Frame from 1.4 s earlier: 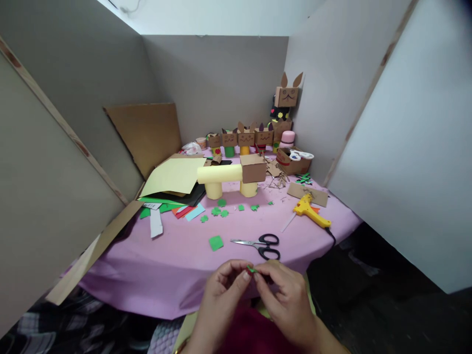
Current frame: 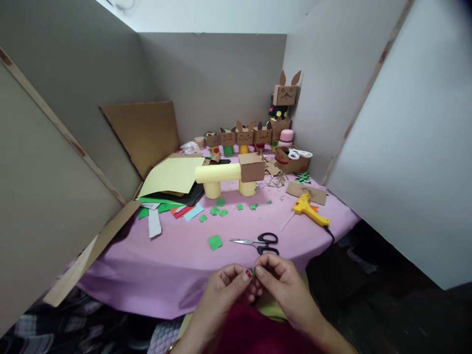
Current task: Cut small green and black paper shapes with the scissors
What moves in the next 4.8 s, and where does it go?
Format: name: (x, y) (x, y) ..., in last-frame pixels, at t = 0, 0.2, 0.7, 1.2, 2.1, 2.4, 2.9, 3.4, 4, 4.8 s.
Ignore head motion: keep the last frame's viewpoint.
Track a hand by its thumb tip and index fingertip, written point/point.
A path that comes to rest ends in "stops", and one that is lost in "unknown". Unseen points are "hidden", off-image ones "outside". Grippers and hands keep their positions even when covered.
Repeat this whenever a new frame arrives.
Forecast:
left hand: (255, 273)/(253, 286) (254, 272)/(255, 286) (253, 271)/(254, 290) (254, 275)/(258, 293) (254, 279)/(249, 269) (254, 278)/(251, 274) (254, 279)/(248, 267) (253, 278)/(246, 267) stops
right hand: (254, 267)/(255, 278) (254, 268)/(255, 278) (254, 269)/(255, 279) (255, 274)/(253, 282) (258, 269)/(256, 276) (256, 272)/(254, 278) (259, 277)/(252, 279) (258, 276)/(251, 279) (256, 277)/(248, 278) (252, 267)/(254, 278)

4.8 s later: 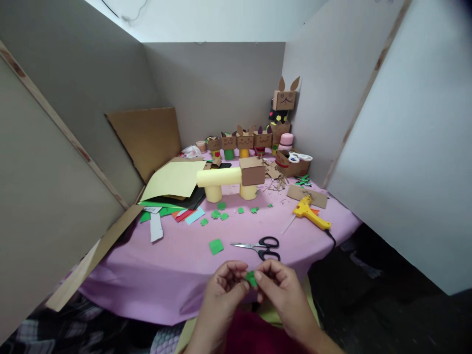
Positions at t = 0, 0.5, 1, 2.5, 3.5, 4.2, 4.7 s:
green paper clover: (251, 279) (246, 272) hidden (211, 226) stops
green paper square: (216, 247) (216, 247) (216, 247) (216, 247) (238, 240) (252, 233) (251, 236)
black-handled scissors: (257, 247) (257, 247) (257, 247) (255, 250) (265, 239) stops
left hand: (252, 283)/(245, 270) (248, 271)/(239, 266) (251, 263)/(247, 274) (210, 234)/(216, 230) (242, 242)/(243, 243) (257, 237)/(256, 243) (250, 236)/(248, 241)
right hand: (253, 272)/(255, 283) (256, 263)/(253, 277) (249, 269)/(251, 277) (258, 252)/(252, 248) (238, 256)/(235, 253) (257, 230)/(256, 241) (254, 237)/(253, 243)

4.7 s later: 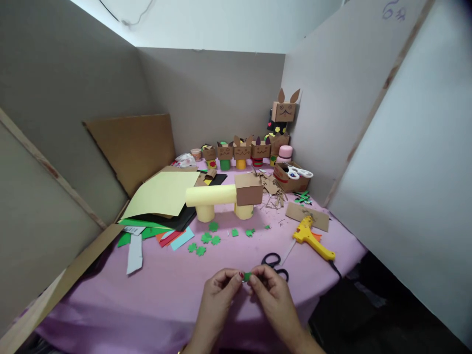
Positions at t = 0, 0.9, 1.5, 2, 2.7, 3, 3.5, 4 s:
green paper square: (246, 277) (258, 308) (261, 319) (259, 326) (261, 325) (258, 326) (258, 323) (257, 327)
left hand: (245, 275)/(243, 281) (257, 312)/(257, 316) (262, 330)/(260, 332) (260, 333)/(257, 341) (263, 330)/(259, 347) (259, 331)/(256, 347) (258, 325)/(254, 341) (260, 329)/(260, 342)
right hand: (250, 277)/(249, 282) (262, 308)/(264, 313) (261, 322)/(262, 339) (261, 330)/(262, 339) (262, 322)/(264, 336) (261, 325)/(264, 347) (266, 312)/(270, 342) (262, 316)/(270, 338)

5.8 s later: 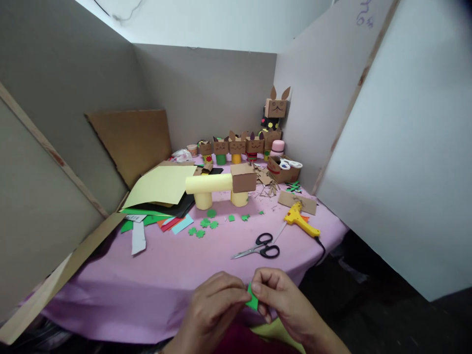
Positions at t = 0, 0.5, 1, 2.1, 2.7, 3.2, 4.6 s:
green paper square: (253, 298) (250, 294) (249, 293) (252, 295) (253, 297) (252, 294) (252, 287)
left hand: (241, 300)/(254, 303) (244, 305)/(254, 307) (249, 295)/(251, 305) (252, 297)/(249, 309) (251, 300)/(250, 313) (251, 297)/(249, 310) (253, 290)/(249, 299)
right hand: (249, 283)/(257, 298) (251, 289)/(254, 308) (252, 294)/(252, 314) (256, 294)/(254, 314) (256, 296)/(256, 316) (258, 297)/(255, 316) (256, 291)/(255, 302)

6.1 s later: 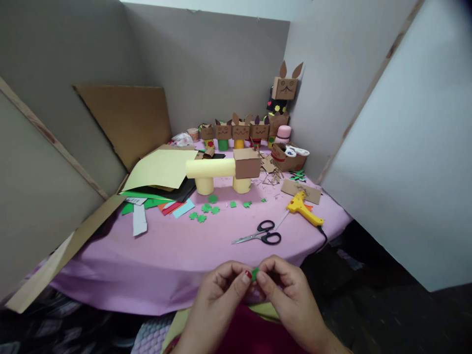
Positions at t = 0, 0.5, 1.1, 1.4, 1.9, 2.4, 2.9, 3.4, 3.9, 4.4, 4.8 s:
green paper square: (254, 274) (255, 274) (252, 271) (248, 269) (244, 272) (248, 268) (249, 279) (247, 273) (250, 274) (246, 270) (250, 286)
left hand: (257, 275)/(256, 283) (255, 273)/(253, 284) (248, 272)/(251, 279) (245, 273)/(247, 288) (241, 263)/(239, 279) (245, 269)/(242, 287) (246, 267)/(243, 290) (244, 268)/(242, 285) (248, 271)/(249, 290) (251, 277)/(246, 290) (251, 278)/(249, 298)
right hand: (256, 274)/(260, 287) (255, 274)/(257, 289) (253, 274)/(253, 285) (249, 272)/(250, 284) (244, 281)/(249, 291) (247, 271)/(249, 286) (251, 268)/(254, 286) (243, 277)/(246, 293) (251, 267)/(252, 284) (249, 267)/(252, 284) (249, 271)/(251, 293)

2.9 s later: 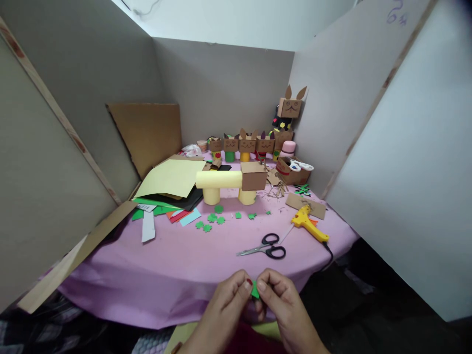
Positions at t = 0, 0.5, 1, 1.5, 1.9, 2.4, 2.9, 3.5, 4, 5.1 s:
green paper square: (255, 291) (254, 285) (256, 285) (253, 282) (256, 298) (253, 289) (258, 294) (257, 305) (256, 299) (259, 307)
left hand: (253, 278)/(249, 302) (251, 279)/(249, 297) (255, 282)/(255, 302) (258, 288)/(252, 302) (258, 290)/(255, 311) (259, 290)/(255, 307) (253, 300)/(259, 289) (250, 316)/(266, 319) (253, 306)/(257, 315) (261, 307)/(249, 314)
right hand: (258, 279)/(260, 298) (250, 288)/(252, 306) (257, 278)/(258, 297) (256, 278)/(258, 297) (255, 283)/(257, 306) (254, 279)/(258, 302) (258, 282)/(262, 301) (255, 291)/(259, 310) (258, 293)/(258, 312) (261, 303)/(263, 326)

